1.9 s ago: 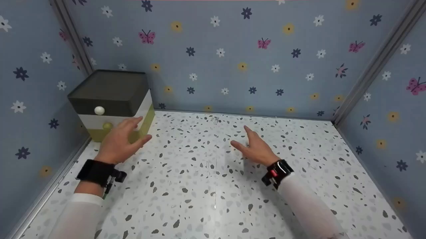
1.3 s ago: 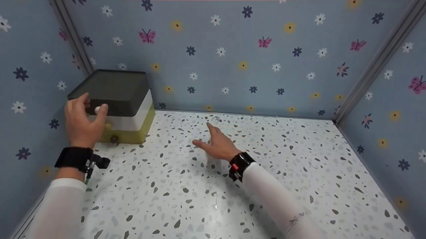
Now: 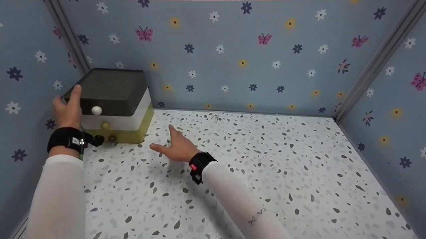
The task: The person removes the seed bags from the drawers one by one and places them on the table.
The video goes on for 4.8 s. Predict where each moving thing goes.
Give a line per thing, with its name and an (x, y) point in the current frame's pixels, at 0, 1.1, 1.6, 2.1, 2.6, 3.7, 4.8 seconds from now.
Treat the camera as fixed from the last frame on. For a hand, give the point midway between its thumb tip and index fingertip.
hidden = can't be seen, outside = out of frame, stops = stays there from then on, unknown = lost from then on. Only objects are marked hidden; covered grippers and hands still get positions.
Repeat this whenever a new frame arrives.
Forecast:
small three-tier drawer cabinet: (112, 102) (116, 105) (130, 107) (147, 109) (163, 111) (200, 111) (223, 110)
dark green drawer with white knob: (99, 108) (104, 109) (119, 112) (138, 114) (155, 116) (199, 116) (223, 115)
left hand: (62, 89) (71, 95) (88, 96) (114, 99) (133, 101) (169, 108) (190, 103)
right hand: (157, 132) (160, 125) (167, 114) (174, 107) (187, 104) (222, 103) (244, 103)

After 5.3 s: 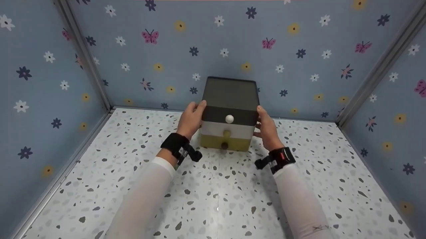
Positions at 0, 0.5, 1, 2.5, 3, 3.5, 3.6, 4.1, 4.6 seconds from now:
dark green drawer with white knob: (230, 116) (231, 113) (233, 111) (233, 108) stops
left hand: (198, 104) (201, 100) (202, 96) stops
right hand: (251, 105) (253, 103) (252, 102) (252, 98) (255, 98) (246, 101) (243, 102) (225, 108) (226, 108)

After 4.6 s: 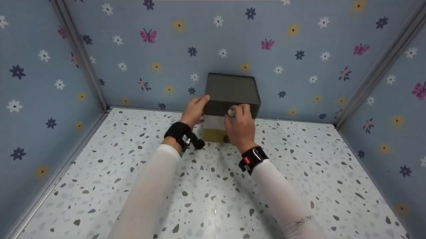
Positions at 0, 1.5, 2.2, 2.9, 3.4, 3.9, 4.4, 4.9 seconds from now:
dark green drawer with white knob: (232, 109) (232, 111) (232, 113) (232, 117) (233, 118) (234, 121) stops
right hand: (225, 109) (226, 111) (227, 115) (227, 122) (227, 125) (227, 130) (228, 133) (228, 136)

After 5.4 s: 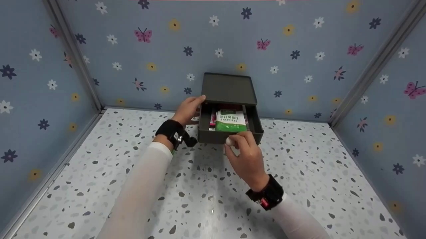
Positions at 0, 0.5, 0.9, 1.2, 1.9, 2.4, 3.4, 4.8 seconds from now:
left hand: (198, 95) (198, 95) (197, 95) (198, 95) (197, 95) (197, 95) (207, 99) (213, 120)
right hand: (224, 138) (223, 141) (224, 143) (223, 145) (223, 145) (225, 143) (239, 118) (235, 123)

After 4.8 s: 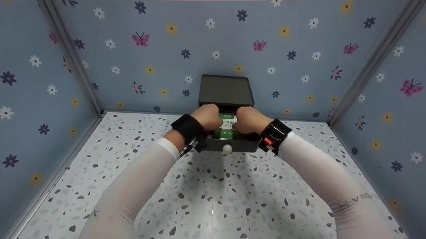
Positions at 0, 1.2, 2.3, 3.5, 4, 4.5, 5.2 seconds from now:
green and white impatiens seed bag: (228, 124) (225, 121) (220, 122) (185, 120) (172, 121) (164, 127) (164, 139)
left hand: (211, 121) (207, 117) (204, 123) (168, 115) (155, 116) (148, 123) (150, 136)
right hand: (233, 124) (232, 126) (227, 129) (194, 119) (182, 121) (169, 129) (176, 140)

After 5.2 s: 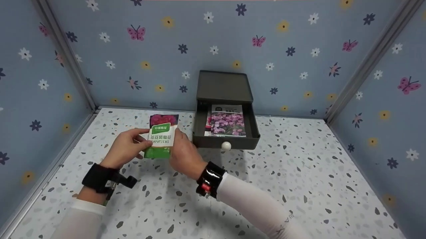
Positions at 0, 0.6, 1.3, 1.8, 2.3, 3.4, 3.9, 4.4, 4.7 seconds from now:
green and white impatiens seed bag: (161, 136) (167, 142) (178, 148) (179, 148) (181, 148) (181, 148) (180, 148) (180, 144) (180, 144)
left hand: (147, 133) (153, 140) (164, 143) (166, 143) (168, 144) (168, 143) (166, 142) (156, 135) (149, 131)

